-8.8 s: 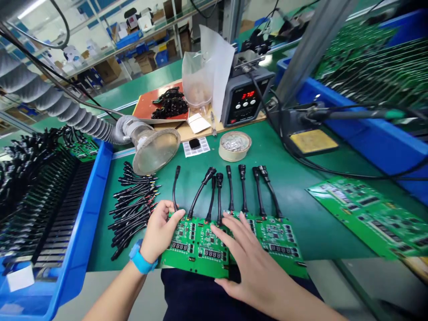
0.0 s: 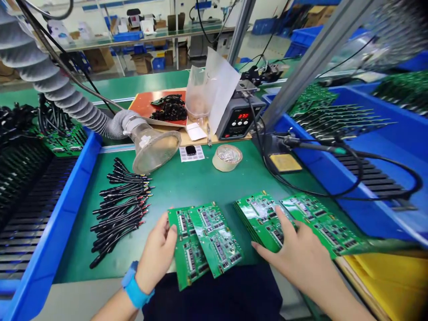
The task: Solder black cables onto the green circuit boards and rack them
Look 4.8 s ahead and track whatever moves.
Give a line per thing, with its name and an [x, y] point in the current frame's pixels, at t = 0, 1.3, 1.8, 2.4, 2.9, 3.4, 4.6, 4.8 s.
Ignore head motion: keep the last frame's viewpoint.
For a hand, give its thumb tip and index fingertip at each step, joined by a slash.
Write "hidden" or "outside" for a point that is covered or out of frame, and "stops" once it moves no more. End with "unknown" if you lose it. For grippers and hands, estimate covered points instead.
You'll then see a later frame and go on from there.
stack of green circuit boards: [262, 220] [273, 219] [274, 219] [274, 219] [320, 225] [323, 241] [315, 237] [311, 234]
green circuit board: [187, 247] [179, 235] [189, 240] stops
green circuit board: [215, 238] [227, 239] stops
tape roll holding solder scraps: [227, 157] [227, 157] [228, 153] [213, 144] [216, 146] stops
left hand: [176, 223]/[177, 209] [230, 281]/[231, 241] [247, 178]/[246, 159] [219, 151]/[213, 150] [197, 164]/[192, 155] [197, 166]/[192, 156] [202, 156]/[201, 149] [200, 157]/[202, 151]
right hand: [256, 237]/[280, 207] [268, 237]/[288, 209] [268, 236]/[289, 211] [266, 235]/[287, 209] [309, 242]/[324, 213] [315, 257]/[327, 226] [303, 254]/[318, 224] [300, 252]/[315, 222]

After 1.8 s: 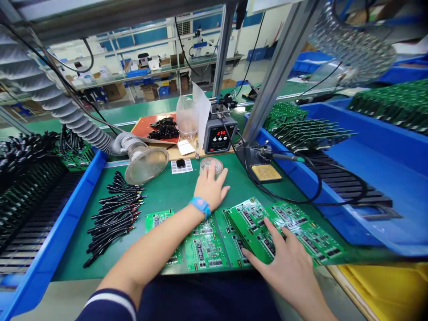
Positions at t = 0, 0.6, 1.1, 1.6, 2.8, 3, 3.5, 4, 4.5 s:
stack of green circuit boards: [253, 227] [253, 227] [289, 231] [297, 248] [291, 245] [287, 242] [286, 244] [284, 245] [319, 241]
green circuit board: [234, 239] [234, 239] [234, 239] [234, 239] [234, 239] [234, 239] [234, 239] [234, 239] [243, 230]
tape roll holding solder scraps: [211, 167] [200, 159] stops
left hand: [227, 188]/[224, 171] [206, 165]/[201, 165] [187, 177]/[183, 169] [187, 179]/[183, 170] [192, 170]/[192, 164] [190, 170]/[193, 165] [189, 170]/[188, 160] [183, 166]/[174, 156] [260, 280]/[255, 236]
right hand: [247, 244]/[267, 219] [246, 243]/[265, 218] [277, 246]/[296, 221] [286, 263]/[303, 235] [279, 262]/[296, 233] [276, 259]/[292, 230] [274, 258]/[290, 229] [270, 258]/[286, 229] [306, 255]/[327, 230]

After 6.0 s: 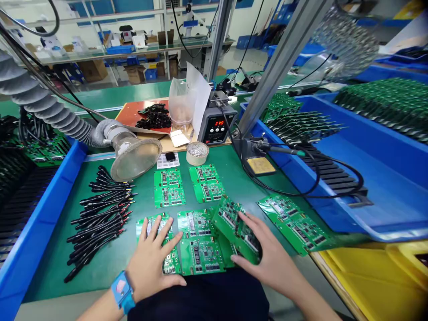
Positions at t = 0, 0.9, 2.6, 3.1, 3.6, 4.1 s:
stack of green circuit boards: [237, 229] [269, 231] hidden hidden hidden hidden
soldering iron: [284, 150] [284, 150] hidden hidden [217, 241] [215, 246]
black cable: hidden hidden [106, 241] [126, 248] [149, 228] [147, 229]
black cable: hidden hidden [104, 250] [133, 263] [157, 243] [162, 241]
left hand: [183, 286]/[184, 234] [181, 277]/[182, 234] [99, 251]/[109, 239] [132, 257]/[143, 244] [161, 229]/[167, 222] [163, 231]/[165, 225]
right hand: [235, 251]/[240, 214] [261, 247]/[274, 221] unknown

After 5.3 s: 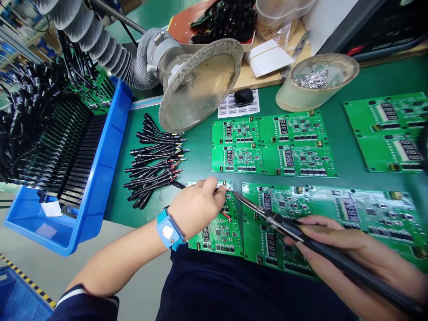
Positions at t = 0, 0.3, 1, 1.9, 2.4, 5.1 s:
soldering iron: hidden hidden [316, 244] [313, 249] [316, 246] [322, 295]
black cable: [221, 211] [222, 211] [223, 213] [223, 211] [223, 212] [204, 229]
left hand: [220, 195]/[218, 190] [220, 193]/[217, 191] [220, 194]/[218, 191] [223, 192]/[220, 187] [220, 195]/[223, 187] [231, 234]/[228, 222]

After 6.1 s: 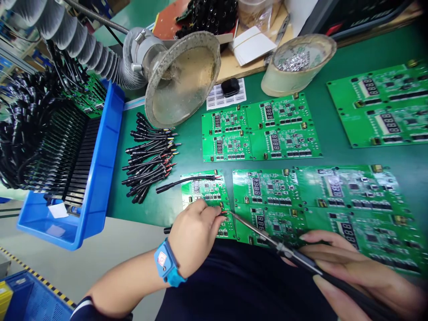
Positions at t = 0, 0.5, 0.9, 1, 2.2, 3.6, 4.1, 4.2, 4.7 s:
soldering iron: [306, 266] [308, 264] [308, 270] [308, 270] hidden hidden [400, 239] [400, 241] [390, 239]
pair of black cables: hidden hidden hidden hidden hidden [234, 182] [242, 181] stops
left hand: [223, 218]/[221, 211] [224, 219]/[222, 213] [224, 216]/[222, 210] [224, 216]/[222, 209] [224, 217]/[220, 207] [230, 183]/[232, 170] [242, 182]/[257, 176] [243, 182]/[260, 176] [243, 182]/[256, 175]

